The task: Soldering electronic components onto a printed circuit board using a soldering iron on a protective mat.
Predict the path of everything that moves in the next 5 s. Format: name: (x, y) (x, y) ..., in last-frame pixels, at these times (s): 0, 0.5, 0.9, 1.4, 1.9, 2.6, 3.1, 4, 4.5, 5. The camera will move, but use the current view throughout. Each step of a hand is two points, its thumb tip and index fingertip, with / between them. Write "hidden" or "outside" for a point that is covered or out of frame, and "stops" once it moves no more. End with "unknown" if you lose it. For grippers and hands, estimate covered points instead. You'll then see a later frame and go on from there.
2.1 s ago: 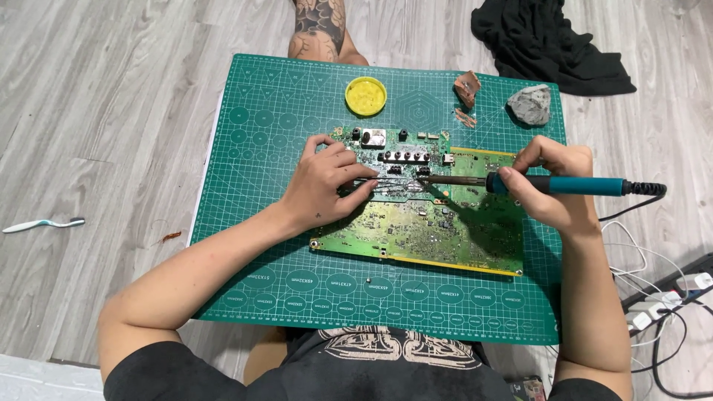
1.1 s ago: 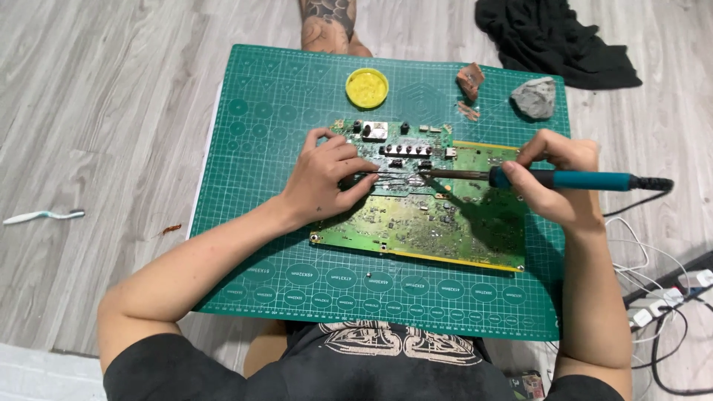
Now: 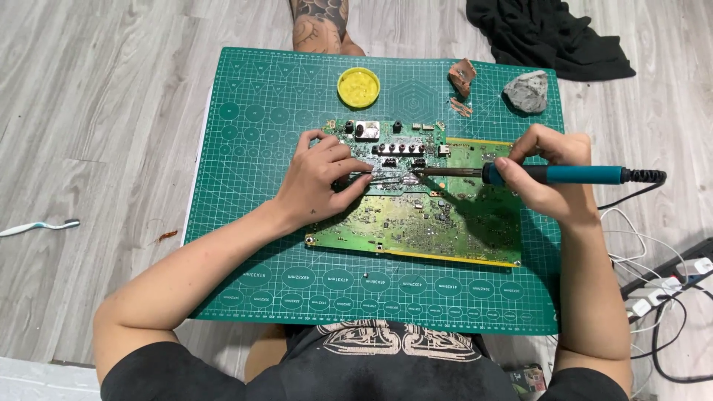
teal soldering iron: (535, 174) (535, 172) (534, 172) (535, 171) (536, 172) (543, 172) (560, 160) (554, 157) stops
right hand: (501, 164)/(516, 170) (500, 163)/(515, 169) (499, 163)/(515, 167) (501, 161)/(515, 167) (500, 162)/(514, 169) (505, 162)/(521, 168) (526, 148)/(543, 143) (522, 142)/(533, 138) (520, 142)/(531, 138) (516, 145)/(527, 139)

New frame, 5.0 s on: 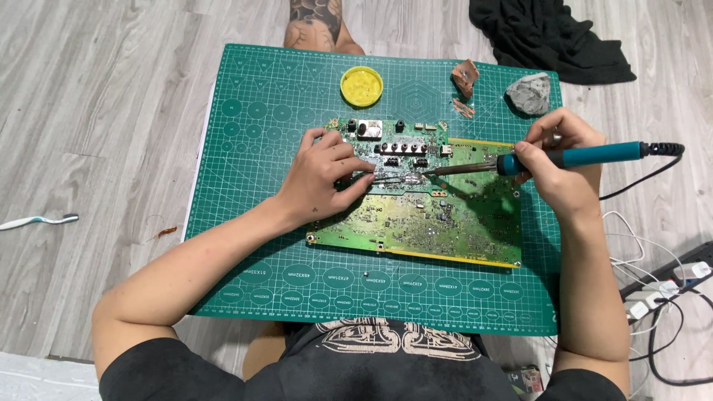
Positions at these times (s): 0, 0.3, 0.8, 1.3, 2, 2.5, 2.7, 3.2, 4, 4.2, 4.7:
teal soldering iron: (551, 159) (552, 158) (543, 162) (552, 163) (541, 163) (540, 160) (548, 158) (546, 160) (548, 153) (545, 141) (532, 139)
right hand: (518, 145)/(529, 140) (519, 144)/(531, 141) (511, 149)/(521, 146) (519, 151)/(521, 140) (511, 152)/(508, 146) (512, 150)/(504, 146) (518, 149)/(510, 146) (514, 150)/(505, 149) (522, 143)/(513, 135) (525, 132)/(518, 129) (526, 113)/(523, 133)

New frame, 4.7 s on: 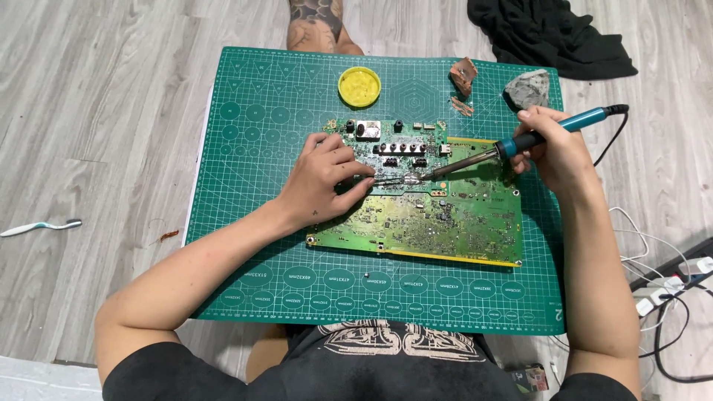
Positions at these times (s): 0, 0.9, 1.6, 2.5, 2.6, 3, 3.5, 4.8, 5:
right hand: (526, 112)/(523, 132) (530, 113)/(528, 127) (532, 112)/(527, 128) (541, 109)/(534, 124) (540, 109)/(536, 124) (530, 112)/(528, 128) (510, 124)/(520, 135) (510, 130)/(527, 141) (507, 131)/(524, 143)

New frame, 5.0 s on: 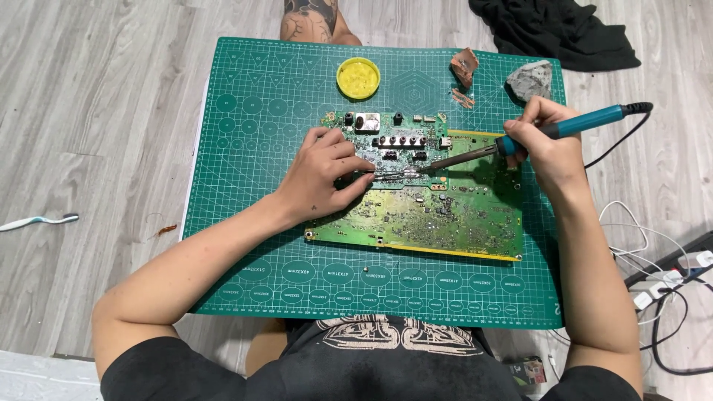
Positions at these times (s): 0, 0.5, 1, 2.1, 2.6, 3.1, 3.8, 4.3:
teal soldering iron: (538, 135) (546, 133) (546, 134) (525, 148) (548, 147) (540, 150) (525, 153) (542, 149)
right hand: (510, 123)/(527, 135) (514, 122)/(529, 134) (515, 124)/(530, 134) (487, 139)/(503, 145) (509, 135)/(528, 144) (501, 140)/(519, 146) (487, 140)/(499, 150) (503, 133)/(517, 146)

